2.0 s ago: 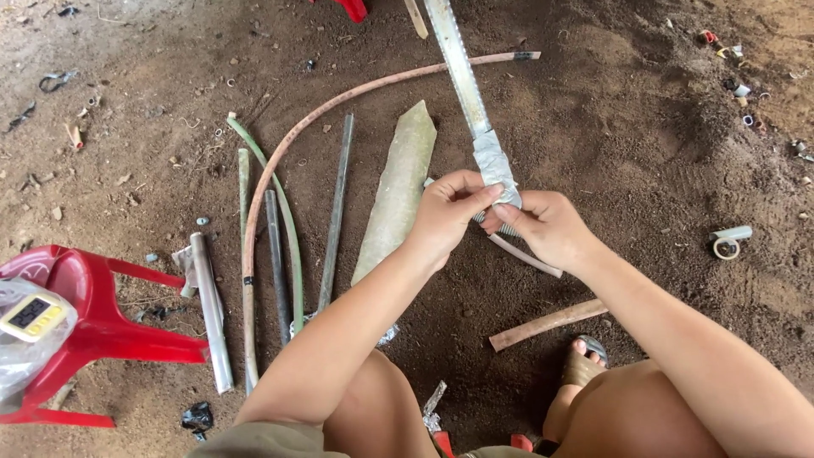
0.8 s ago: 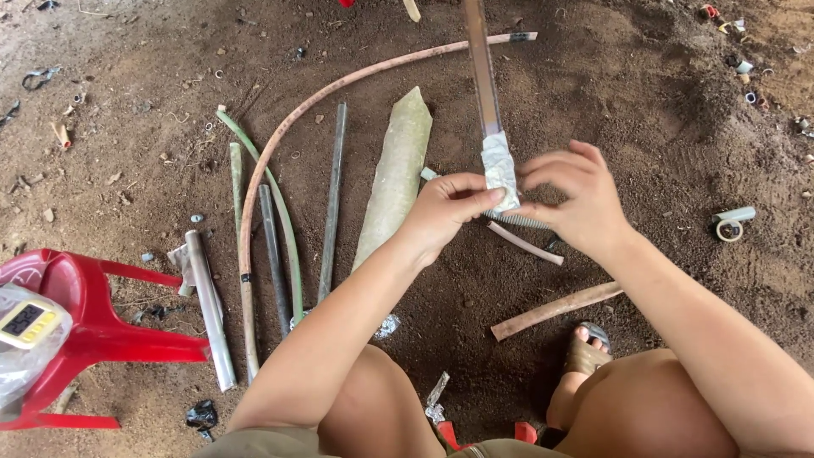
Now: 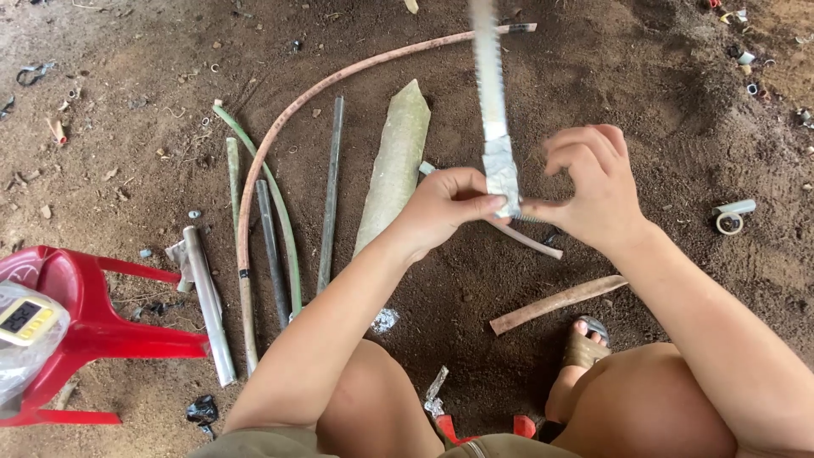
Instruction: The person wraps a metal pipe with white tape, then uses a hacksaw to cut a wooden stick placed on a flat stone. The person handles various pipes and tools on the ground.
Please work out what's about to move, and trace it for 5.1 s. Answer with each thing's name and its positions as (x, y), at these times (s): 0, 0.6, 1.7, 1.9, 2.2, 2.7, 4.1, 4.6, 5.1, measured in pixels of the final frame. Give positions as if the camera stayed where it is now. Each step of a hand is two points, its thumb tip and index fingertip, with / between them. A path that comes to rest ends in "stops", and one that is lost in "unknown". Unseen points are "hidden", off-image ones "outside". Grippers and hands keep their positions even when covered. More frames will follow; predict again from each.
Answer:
hacksaw blade with taped handle: (491, 83) (497, 78) (568, 104) (509, 88) (414, 87) (420, 79) (368, 140) stops
left hand: (505, 199)/(501, 201) (501, 195)/(501, 193) (521, 249)/(520, 251) (508, 208)/(510, 213) (503, 194)/(504, 185) (507, 196)/(505, 193) (527, 190)/(515, 206) (520, 194)/(511, 203) (513, 190)/(503, 188)
right hand: (515, 197)/(546, 166) (523, 206)/(521, 197) (518, 265)/(546, 232) (528, 224)/(555, 208) (520, 216)/(536, 164) (506, 208)/(530, 170) (518, 196)/(526, 168) (516, 197)/(522, 174) (521, 197)/(520, 214)

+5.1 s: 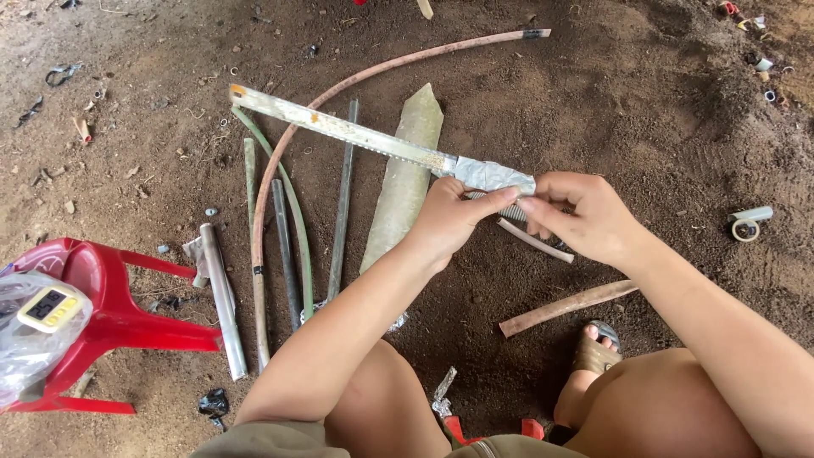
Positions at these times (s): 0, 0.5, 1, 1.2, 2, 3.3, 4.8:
hacksaw blade with taped handle: (382, 142) (395, 126) (390, 105) (389, 104) (408, 93) (473, 105) (484, 312)
left hand: (521, 194)/(511, 191) (519, 200)/(511, 194) (505, 170)/(495, 189) (510, 168)/(504, 196) (517, 174)/(510, 198) (481, 260)/(476, 261) (286, 383)/(294, 385)
right hand: (529, 201)/(528, 217) (525, 195)/(529, 229) (531, 176)/(537, 221) (526, 179)/(530, 222) (530, 187)/(532, 222) (498, 241)/(494, 256) (533, 300)/(539, 313)

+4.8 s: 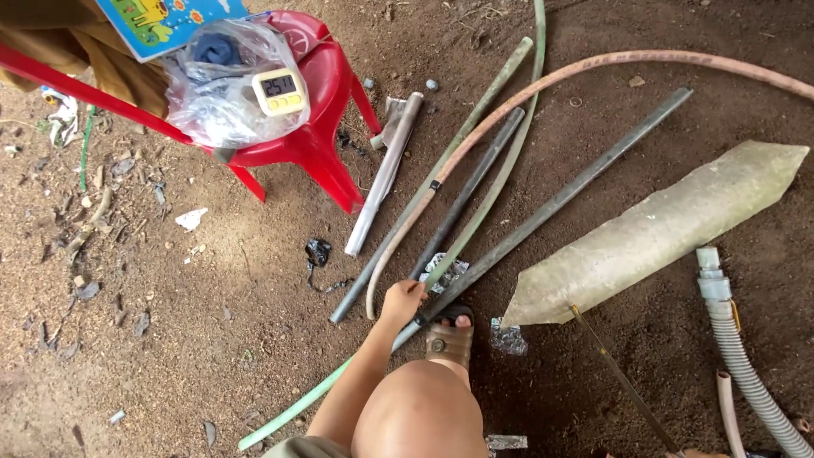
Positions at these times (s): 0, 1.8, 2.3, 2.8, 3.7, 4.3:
hacksaw blade with taped handle: (623, 379) (736, 354) (739, 360) (742, 365) outside outside
left hand: (419, 285)/(419, 287) (434, 307)/(417, 314) (398, 278)/(411, 293) (408, 288)/(403, 289) (563, 295)/(555, 287) outside
right hand: (697, 429)/(687, 441) (774, 450)/outside unknown

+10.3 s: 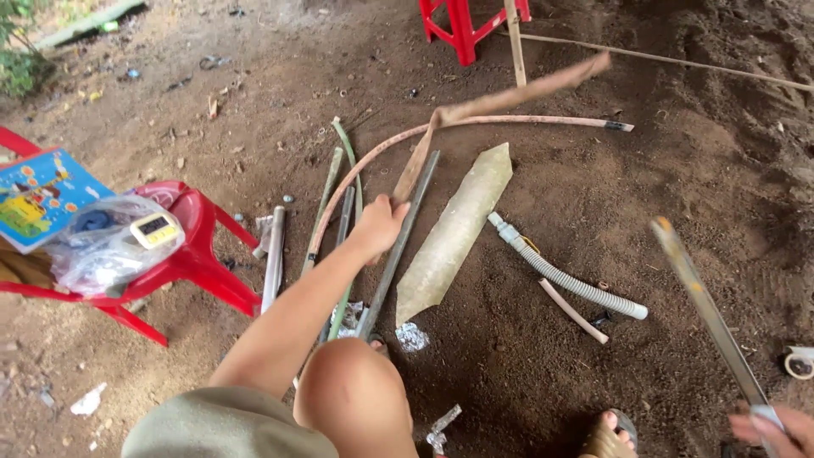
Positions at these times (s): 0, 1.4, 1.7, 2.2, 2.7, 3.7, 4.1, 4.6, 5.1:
hacksaw blade with taped handle: (716, 331) (460, 252) (457, 246) (427, 270) (419, 274) (431, 280) (419, 265) (426, 272) (436, 276)
bent pinkish-brown stick: (434, 125) (469, 219) (469, 220) (471, 217) (475, 217) stops
left hand: (407, 204)/(393, 215) (434, 281)/(420, 272) (424, 299)/(410, 286) (429, 294)/(416, 280) (427, 292)/(415, 284) (427, 298)/(416, 289) stops
right hand: (750, 405)/(738, 396) (506, 290)/(512, 297) (489, 286)/(493, 289) (473, 301)/(469, 304) (471, 303)/(463, 306) (489, 313)/(478, 307) (472, 298)/(460, 293) (480, 303)/(467, 298) (484, 306)/(474, 302)

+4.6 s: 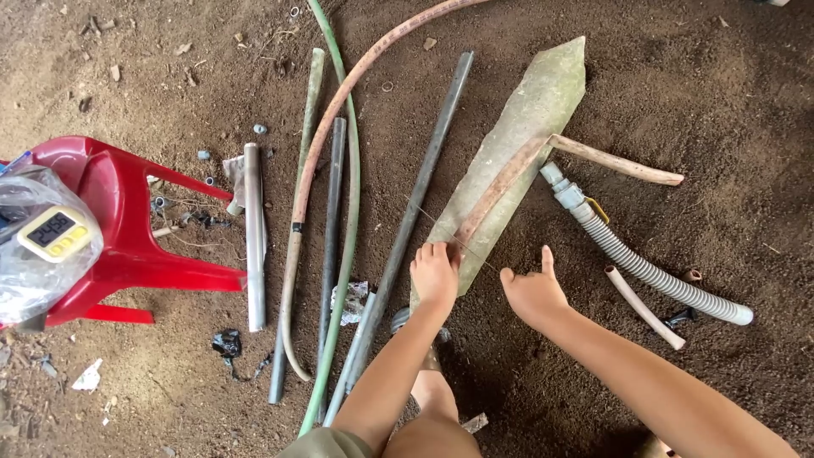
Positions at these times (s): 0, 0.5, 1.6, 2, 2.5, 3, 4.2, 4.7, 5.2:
hacksaw blade with taped handle: (460, 239) (475, 247) (480, 244) (473, 234) (483, 245) (473, 249) (465, 244) (477, 252) (467, 243)
bent pinkish-brown stick: (541, 145) (538, 147) (551, 146) (559, 145) (557, 143) (539, 155) (541, 152) (544, 157) (546, 156)
right hand: (537, 292)/(517, 278) (542, 298)/(527, 288) (538, 299)/(531, 287) (529, 286)/(526, 282) (547, 306)/(538, 288) (550, 300)/(534, 290) (538, 293)/(521, 281) (553, 305)/(536, 297) (536, 288)/(518, 278)

